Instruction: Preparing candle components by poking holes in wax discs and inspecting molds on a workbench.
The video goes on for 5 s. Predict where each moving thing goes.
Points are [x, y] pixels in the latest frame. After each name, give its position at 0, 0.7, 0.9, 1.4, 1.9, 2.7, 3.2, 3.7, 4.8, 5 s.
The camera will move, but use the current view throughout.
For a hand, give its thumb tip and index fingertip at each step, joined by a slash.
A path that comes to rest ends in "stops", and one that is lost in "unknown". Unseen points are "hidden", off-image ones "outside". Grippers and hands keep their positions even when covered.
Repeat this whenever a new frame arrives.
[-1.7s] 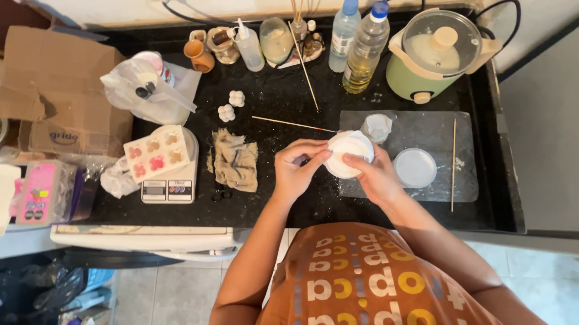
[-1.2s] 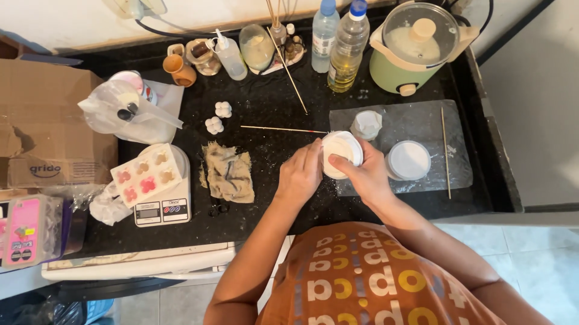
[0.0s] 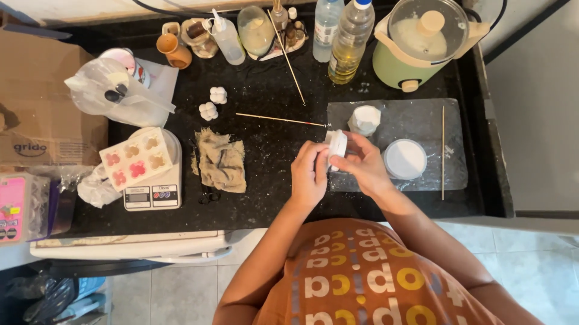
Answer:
white round silicone mold: [336, 150] [349, 157] [351, 156] [350, 161] [347, 170] [328, 159] [302, 180] [328, 176] hidden hidden
white ribbed round cast lid: [340, 149] [360, 157] [363, 156] [364, 158] [361, 166] [376, 147] [394, 143] [386, 130] [384, 163] [366, 155]
left hand: [325, 150]/[330, 149] [350, 182]/[351, 152] [351, 177]/[351, 151] [361, 185]/[344, 140] [370, 194]/[359, 152] [330, 165]/[316, 152] [297, 172]/[311, 151] [328, 174]/[331, 163] [398, 199]/[402, 181] [360, 174]/[366, 159]
right hand: [330, 160]/[339, 133] [360, 159]/[352, 146] [363, 156]/[350, 142] [367, 164]/[345, 144] [364, 180]/[346, 148] [391, 159]/[357, 127] [443, 138]/[368, 122] [433, 107]/[362, 122] [417, 136]/[359, 146] [408, 127]/[351, 148]

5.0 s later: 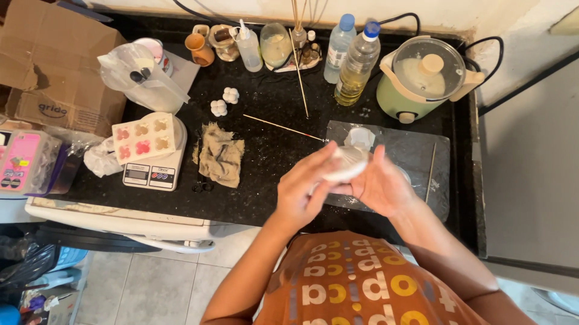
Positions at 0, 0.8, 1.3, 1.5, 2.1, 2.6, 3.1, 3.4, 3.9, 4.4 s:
white round silicone mold: hidden [316, 190] [316, 190] [316, 190] [316, 190] [316, 190] [314, 186] [320, 180] [333, 178] [328, 185]
white ribbed round cast lid: [345, 164] [328, 153] [296, 164] [296, 167] [248, 145] [219, 142] stops
left hand: [334, 178]/[341, 164] [302, 158]/[313, 147] [261, 146]/[301, 128] [253, 147]/[303, 130] [247, 166]/[230, 154] [237, 194]/[230, 186] [295, 191]/[292, 181] [312, 184]/[303, 167] [317, 185]/[319, 174] [321, 188]/[316, 172]
right hand: [383, 143]/[333, 155] [346, 158]/[343, 151] [309, 183]/[322, 152] [291, 194]/[302, 139] [242, 163]/[244, 125] [232, 150]/[235, 116] [318, 184]/[327, 178] [325, 183]/[336, 172] [350, 179]/[351, 189] [354, 173]/[340, 168]

